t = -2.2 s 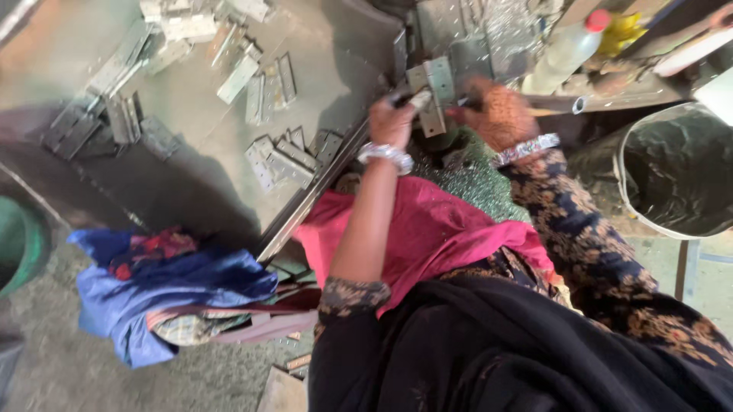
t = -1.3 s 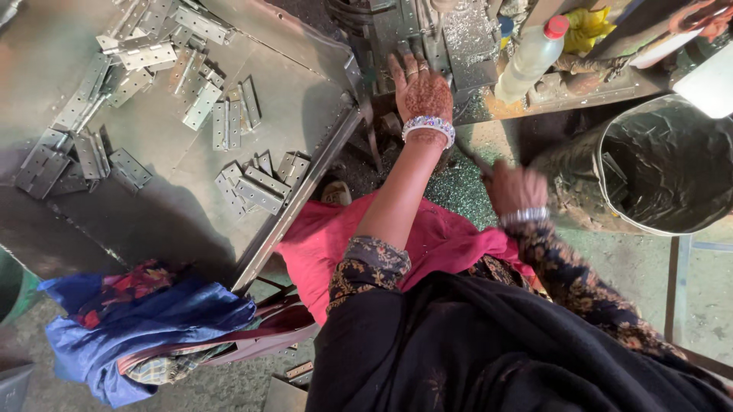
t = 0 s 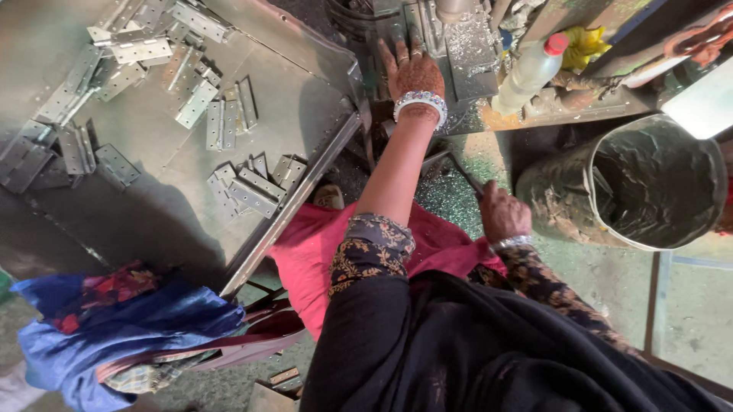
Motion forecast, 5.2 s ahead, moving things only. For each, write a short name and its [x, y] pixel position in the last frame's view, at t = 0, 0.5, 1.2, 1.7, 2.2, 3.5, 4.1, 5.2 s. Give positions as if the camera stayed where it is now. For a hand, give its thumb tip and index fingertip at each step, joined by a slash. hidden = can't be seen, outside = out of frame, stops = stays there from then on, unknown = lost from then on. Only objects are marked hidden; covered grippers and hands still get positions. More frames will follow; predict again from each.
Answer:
dark metal press lever: [467, 176] [459, 132] [471, 160] [467, 168] [467, 165] [455, 149] [460, 159] [478, 127]
steel hinge: hidden [437, 84] [431, 59] [424, 47] [418, 42] [415, 45] [413, 43] [435, 23]
bunch of steel hinges: [231, 114] [231, 114] [231, 114] [231, 114] [231, 114] [231, 114] [231, 114] [242, 103]
left hand: [429, 65]/[426, 54] [441, 94]/[450, 79] [447, 88]/[434, 88] [444, 77]/[433, 70] [431, 76]/[422, 64] [418, 85]/[414, 72] [427, 89]/[417, 80] [264, 112]/[248, 104]
right hand: [482, 188]/[495, 188] [482, 143]/[489, 145] [487, 173]/[496, 171] [487, 181]/[496, 177] [492, 186]/[495, 175] [476, 163]/[482, 160] [472, 185]/[485, 184] [513, 124]/[524, 123]

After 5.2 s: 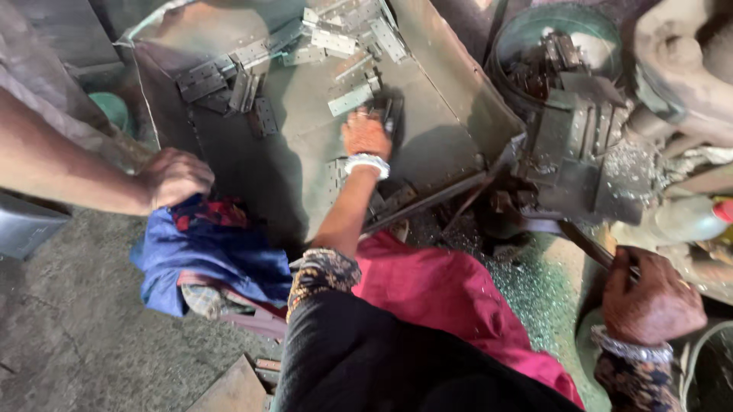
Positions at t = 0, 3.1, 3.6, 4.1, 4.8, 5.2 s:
dark metal press lever: [582, 240] hidden hidden hidden [566, 228] [562, 252]
bunch of steel hinges: [380, 114] [433, 147] [431, 147] [427, 155] [435, 147] [431, 142]
left hand: [388, 128]/[378, 116] [437, 183]/[428, 160] [430, 181]/[423, 159] [418, 178]/[410, 158] [406, 175]/[399, 153] [387, 183]/[391, 168]

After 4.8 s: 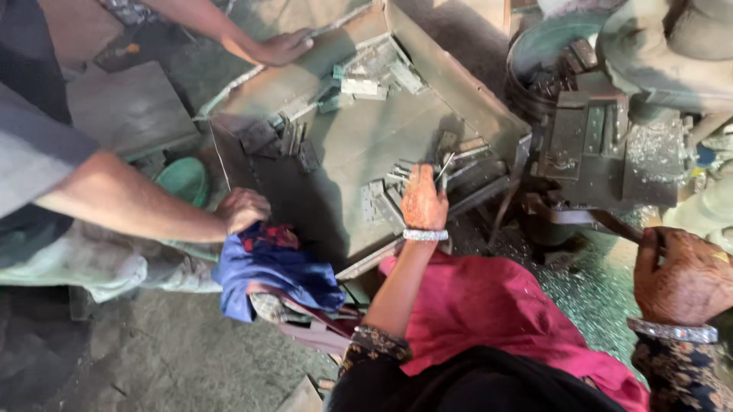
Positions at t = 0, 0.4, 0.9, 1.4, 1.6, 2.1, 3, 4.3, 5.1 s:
dark metal press lever: [613, 224] [612, 250] [600, 265] [599, 269] [595, 283] [604, 275] [607, 265] [605, 286] [606, 279]
steel hinge: hidden [430, 178] [583, 189] [575, 159] [581, 153] [592, 135] [597, 114] hidden hidden
steel hinge: hidden hidden hidden hidden hidden hidden hidden [593, 156] [594, 127]
left hand: [440, 192]/[430, 172] [423, 201]/[425, 187] [590, 210]/[594, 191] [592, 191]/[574, 177] [593, 192]/[577, 176] [590, 174]/[581, 170] [587, 170]/[588, 157] [605, 189]/[594, 175] [597, 164]/[595, 148]
right hand: [649, 241]/[659, 248] [626, 269]/[640, 269] [594, 287]/[624, 279] [592, 291]/[617, 294] [587, 297]/[608, 305] [599, 293]/[623, 302] [608, 280]/[635, 269] [595, 294]/[621, 301] [593, 301]/[622, 308]

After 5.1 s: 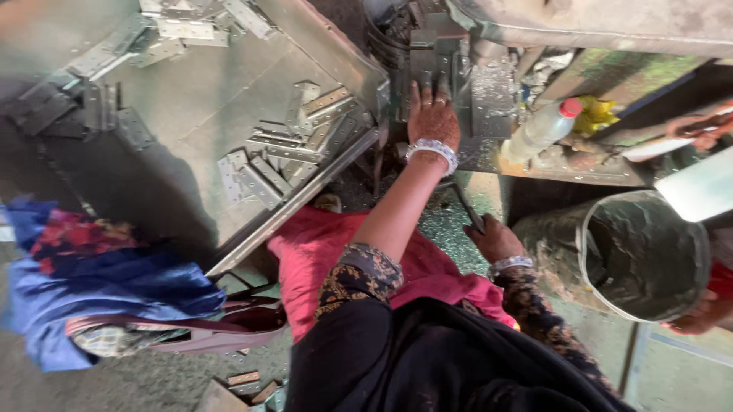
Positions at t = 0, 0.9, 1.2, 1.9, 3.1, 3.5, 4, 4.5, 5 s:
dark metal press lever: [468, 208] [485, 182] [482, 181] [464, 175] [469, 201] [468, 207] [470, 198] [478, 187] [471, 193]
steel hinge: hidden [343, 100] [333, 103] [439, 116] [443, 81] [446, 77] [443, 61] hidden hidden
left hand: [451, 107]/[447, 92] [350, 133]/[333, 113] [338, 113]/[337, 110] [430, 140]/[441, 119] [449, 120]/[443, 112] [448, 114]/[443, 103] [452, 113]/[442, 101] [473, 115]/[471, 110] [456, 129]/[447, 120]
right hand: [462, 229]/[482, 229] [507, 170]/[524, 161] [497, 167]/[517, 158] [475, 174]/[497, 158] [465, 218]/[485, 215] [465, 223]/[485, 220] [469, 209]/[488, 198] [481, 174]/[506, 158] [469, 202]/[491, 195]

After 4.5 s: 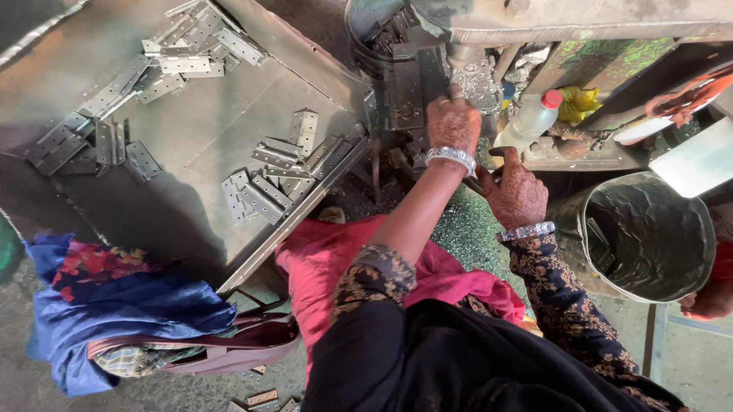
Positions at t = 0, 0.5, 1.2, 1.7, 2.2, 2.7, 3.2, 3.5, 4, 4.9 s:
dark metal press lever: [475, 184] [470, 191] [472, 208] [471, 192] [472, 199] [476, 192] [472, 185] [461, 185] [468, 191] [470, 215]
steel hinge: [449, 94] [438, 97] [434, 89] [432, 74] [435, 70] [434, 72] [434, 72] [434, 72] [434, 72] hidden
steel hinge: hidden hidden hidden hidden hidden [338, 151] [330, 157] [364, 137] [437, 121] [432, 93]
left hand: [464, 116]/[462, 111] [448, 130]/[439, 123] [443, 132]/[436, 126] [439, 120]/[434, 112] [438, 107]/[438, 93] [348, 154]/[337, 141] [327, 156]/[329, 154] [351, 138]/[348, 131] [457, 149]/[435, 150] [445, 121]/[437, 105]
right hand: [477, 171]/[500, 154] [469, 200]/[491, 192] [467, 218]/[489, 217] [471, 216]/[491, 211] [471, 217]/[491, 210] [482, 190]/[502, 173] [478, 191]/[498, 177] [471, 191]/[489, 177] [464, 200]/[486, 187] [464, 226]/[479, 223]

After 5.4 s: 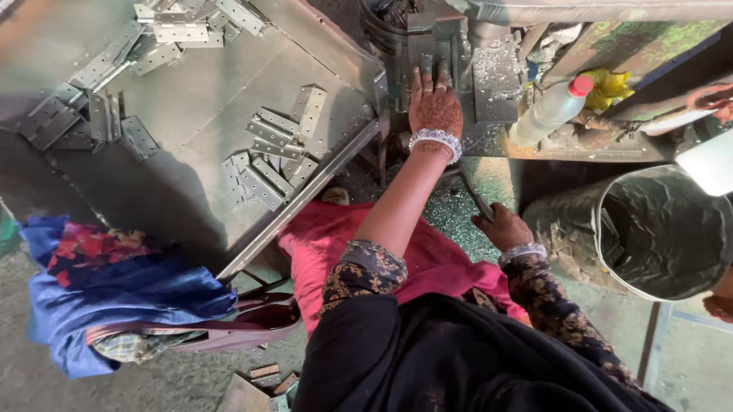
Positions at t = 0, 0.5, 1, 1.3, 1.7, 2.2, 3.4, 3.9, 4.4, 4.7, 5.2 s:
dark metal press lever: [478, 200] [480, 195] [482, 175] [480, 175] [483, 174] [477, 199] [482, 180] [487, 178] [485, 160] [484, 157] [478, 172]
steel hinge: [442, 63] [445, 49] [437, 40] hidden hidden hidden hidden hidden hidden hidden hidden
steel hinge: hidden hidden hidden [457, 130] [460, 84] [452, 78] [450, 53] stops
left hand: [454, 98]/[448, 86] [450, 92]/[445, 80] [445, 83]/[441, 72] [440, 147]/[445, 131] [469, 107]/[462, 100] [465, 107]/[449, 95] [453, 92]/[448, 89] [376, 134]/[364, 116] [351, 116]/[333, 97] [344, 114]/[336, 109] [361, 123]/[360, 115]
right hand: [470, 213]/[490, 207] [473, 208]/[496, 196] [490, 157]/[512, 138] [490, 157]/[510, 141] [485, 164]/[510, 147] [477, 204]/[497, 206] [481, 206]/[504, 201] [502, 172]/[527, 154] [498, 145]/[521, 142] [499, 143]/[521, 135] [486, 179]/[499, 168]

